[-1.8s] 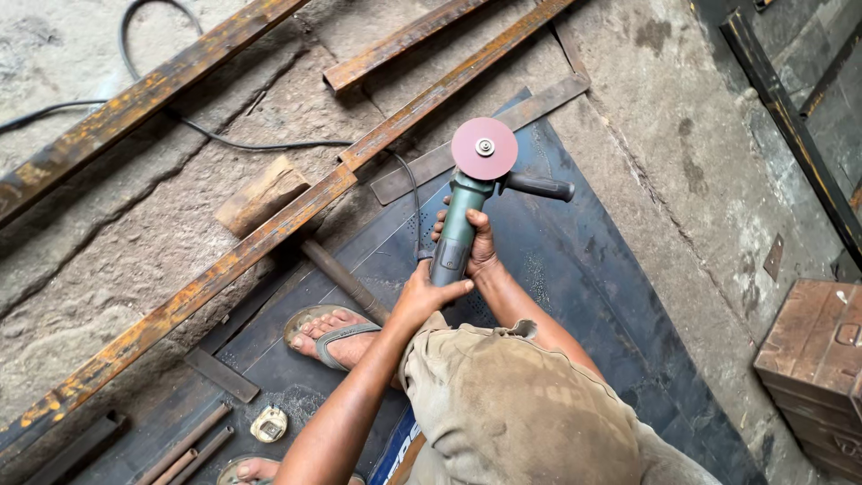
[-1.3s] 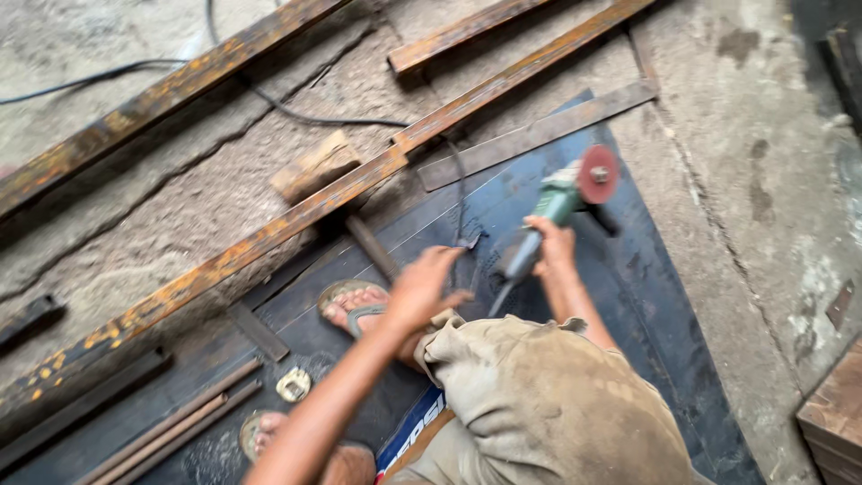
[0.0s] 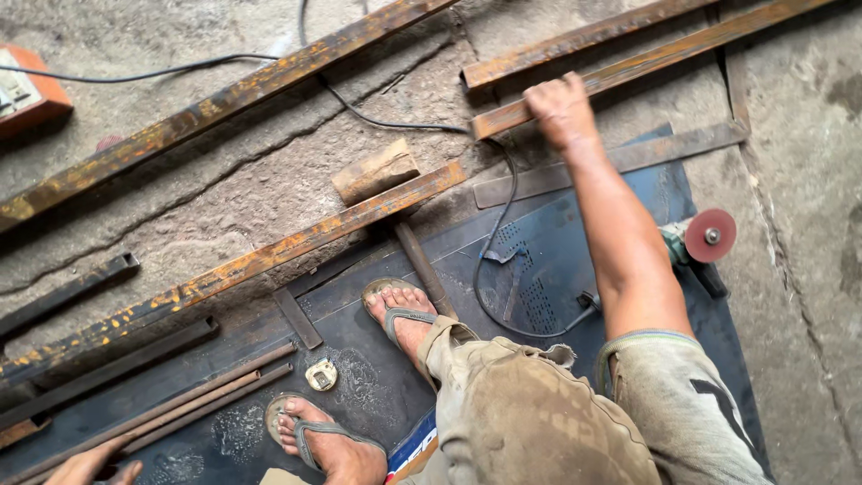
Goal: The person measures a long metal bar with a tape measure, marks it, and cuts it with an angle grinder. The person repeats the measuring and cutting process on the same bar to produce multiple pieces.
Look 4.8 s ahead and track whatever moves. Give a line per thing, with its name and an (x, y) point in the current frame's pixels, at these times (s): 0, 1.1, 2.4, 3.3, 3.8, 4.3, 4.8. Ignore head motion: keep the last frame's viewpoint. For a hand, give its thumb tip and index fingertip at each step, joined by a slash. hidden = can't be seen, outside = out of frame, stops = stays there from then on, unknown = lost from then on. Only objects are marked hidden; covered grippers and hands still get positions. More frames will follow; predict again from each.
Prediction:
long rusty square metal bar: (236, 272) (193, 281) (326, 245) stops
short rusty square metal bar: (646, 62) (611, 40) stops
small white tape measure: (321, 375) (321, 375) (321, 375) (336, 325) (384, 304) (234, 314) (342, 252)
left hand: (151, 451)/(132, 424) (186, 319)/(158, 287) (191, 315)/(165, 315) (347, 332)/(339, 300) (403, 304)/(378, 260) (254, 305)/(245, 297) (356, 248)/(345, 241)
right hand: (539, 104)/(532, 102) (412, 273)/(434, 265) (396, 263)/(401, 256) (364, 273)/(361, 275) (398, 295)/(396, 291) (608, 102)/(607, 116) (500, 155)/(500, 174)

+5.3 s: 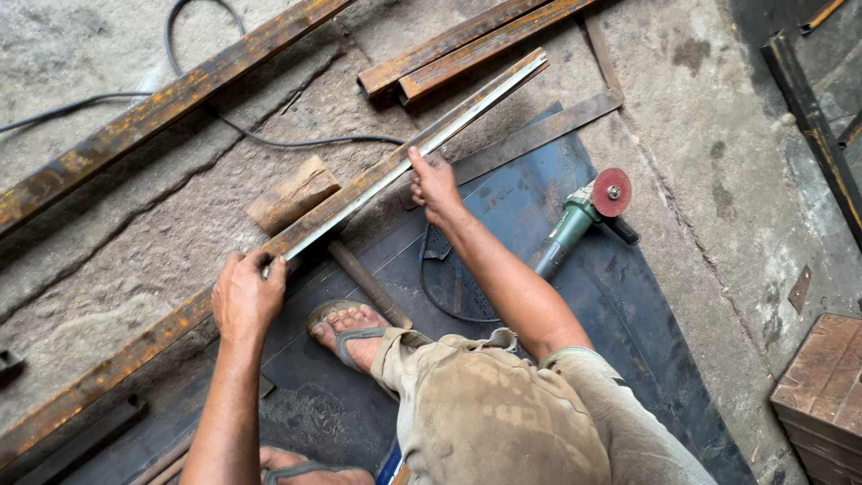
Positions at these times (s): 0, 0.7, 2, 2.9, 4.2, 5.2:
small white tape measure: (264, 271) (140, 329) (167, 313) (153, 315) stops
left hand: (281, 260)/(269, 257) (160, 314)/(149, 306) (203, 295)/(183, 285) (197, 296)/(171, 284) (195, 298)/(169, 285) (199, 293)/(177, 280)
right hand: (412, 148)/(416, 166) (377, 155)/(385, 171) (297, 228)/(290, 222) (289, 218)/(285, 214) (262, 236)/(254, 231) (298, 264)/(292, 258)

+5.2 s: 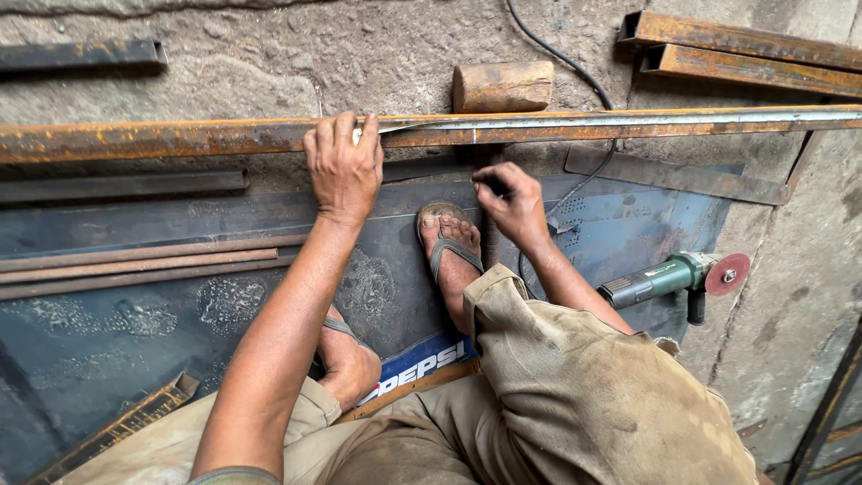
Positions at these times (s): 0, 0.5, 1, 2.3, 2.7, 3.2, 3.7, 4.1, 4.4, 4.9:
small white tape measure: (356, 135) (356, 133) (361, 136) (438, 232) (392, 235) (387, 246) (391, 309) stops
small steel try square: (404, 170) (404, 170) (404, 170) (404, 170) (404, 170) (404, 170) (352, 181) (377, 239) (432, 127) (463, 113)
left hand: (375, 140)/(371, 115) (375, 142)/(369, 114) (376, 145)/(371, 116) (459, 230)/(460, 220) (409, 240)/(400, 235) (402, 246)/(385, 239) (371, 204)/(334, 191) (387, 311)/(380, 278) (416, 202)/(426, 167) (430, 159)/(450, 129)
right hand: (480, 185)/(478, 175) (489, 150)/(491, 141) (482, 136)/(486, 126) (463, 290)/(457, 277) (488, 263)/(480, 258) (472, 248)/(464, 240) (471, 254)/(464, 244) (528, 231)/(522, 222) (506, 223)/(499, 215) (473, 171)/(467, 164)

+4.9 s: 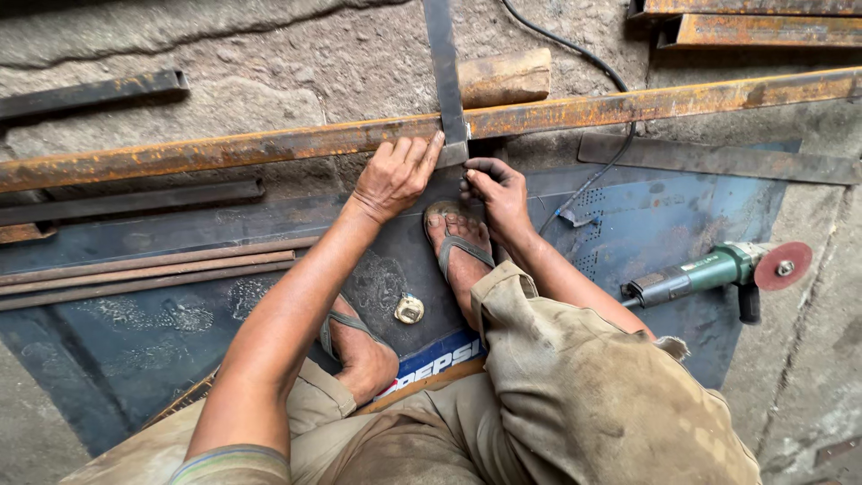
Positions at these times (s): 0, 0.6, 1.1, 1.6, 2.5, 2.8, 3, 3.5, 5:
long rusty square metal bar: (370, 136) (370, 136) (370, 136) (370, 136) (370, 136) (370, 136) (370, 136) (370, 136) (403, 151)
small steel try square: (451, 115) (446, 113) (437, 116) (432, 120) (437, 120) (442, 118) (442, 118) (441, 144) (406, 224)
small piece of white chalk: (465, 168) (471, 160) (481, 126) (469, 117) (471, 117) (472, 118) hidden hidden (394, 214)
left hand: (422, 162)/(438, 131) (423, 164)/(445, 132) (426, 162)/(452, 140) (428, 162)/(448, 141) (429, 158)/(448, 140) (428, 156)/(449, 139) (427, 157)/(449, 139) (411, 194)/(440, 178) (323, 186)/(295, 153)
right hand: (471, 171)/(466, 164) (474, 161)/(469, 151) (484, 129)/(483, 119) (467, 124)/(469, 112) (474, 166)/(475, 151) (474, 122)/(475, 111) (469, 122)/(470, 111) (499, 201)/(499, 188) (487, 232)/(510, 228)

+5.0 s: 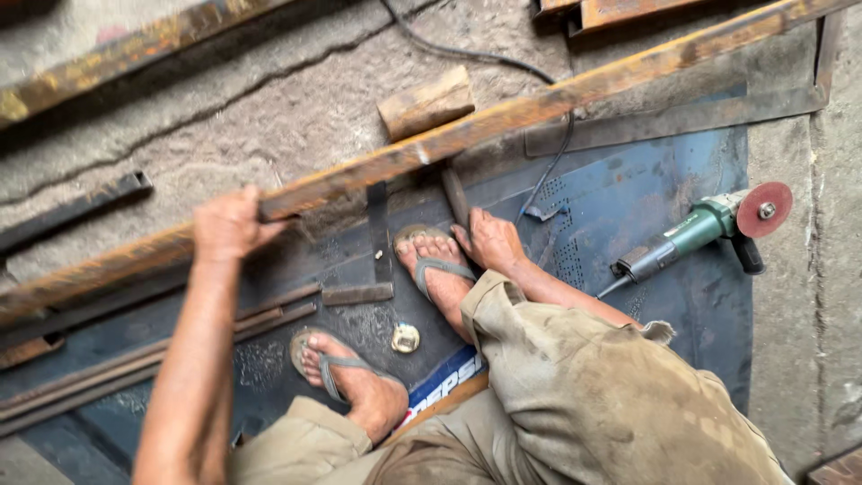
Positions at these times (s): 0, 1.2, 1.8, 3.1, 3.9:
green angle grinder: (700, 230) (707, 235) (698, 233) (576, 125) (576, 138)
long rusty square metal bar: (357, 174) (357, 139) (357, 139) (357, 139) (361, 127)
left hand: (287, 224)/(253, 199) (280, 252)/(282, 230) (261, 281)/(277, 232) (532, 244)/(518, 190) (373, 149)/(340, 105)
right hand: (454, 228)/(475, 219) (666, 234)/(658, 238) (670, 233)/(660, 228) (564, 135)/(561, 129) (558, 156)/(577, 126)

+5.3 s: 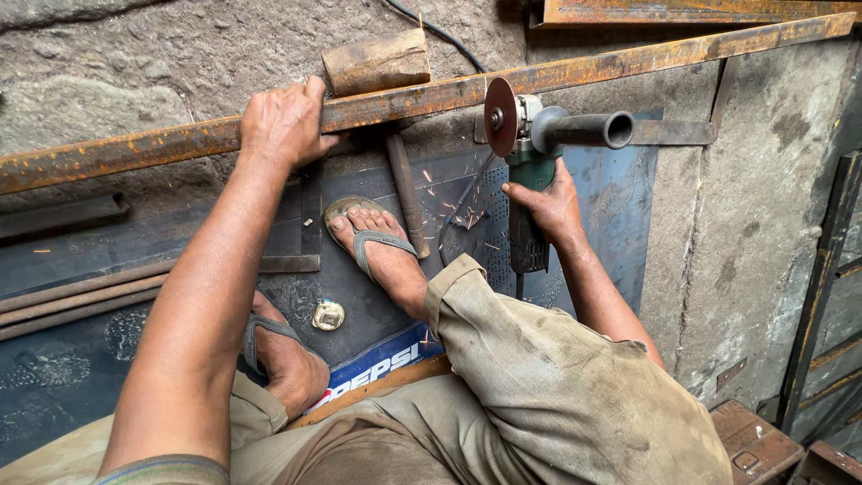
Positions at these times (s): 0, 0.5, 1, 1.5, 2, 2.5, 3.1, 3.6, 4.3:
green angle grinder: (529, 172) (532, 173) (531, 169) (531, 164) (532, 161) (531, 155) (532, 152) (534, 146) (545, 158)
left hand: (337, 141)/(307, 96) (338, 141)/(307, 96) (339, 141)/(307, 96) (338, 140)/(305, 94) (341, 140)/(307, 96) (338, 139)/(307, 95) (338, 140)/(307, 95) (338, 138)/(308, 95) (318, 137)/(306, 107)
right hand: (506, 187)/(527, 157) (509, 187)/(529, 158) (508, 184)/(529, 156) (507, 180)/(531, 156) (508, 178)/(531, 154) (509, 173)/(531, 147) (509, 171)/(532, 146) (509, 165)/(533, 139) (522, 170)/(544, 143)

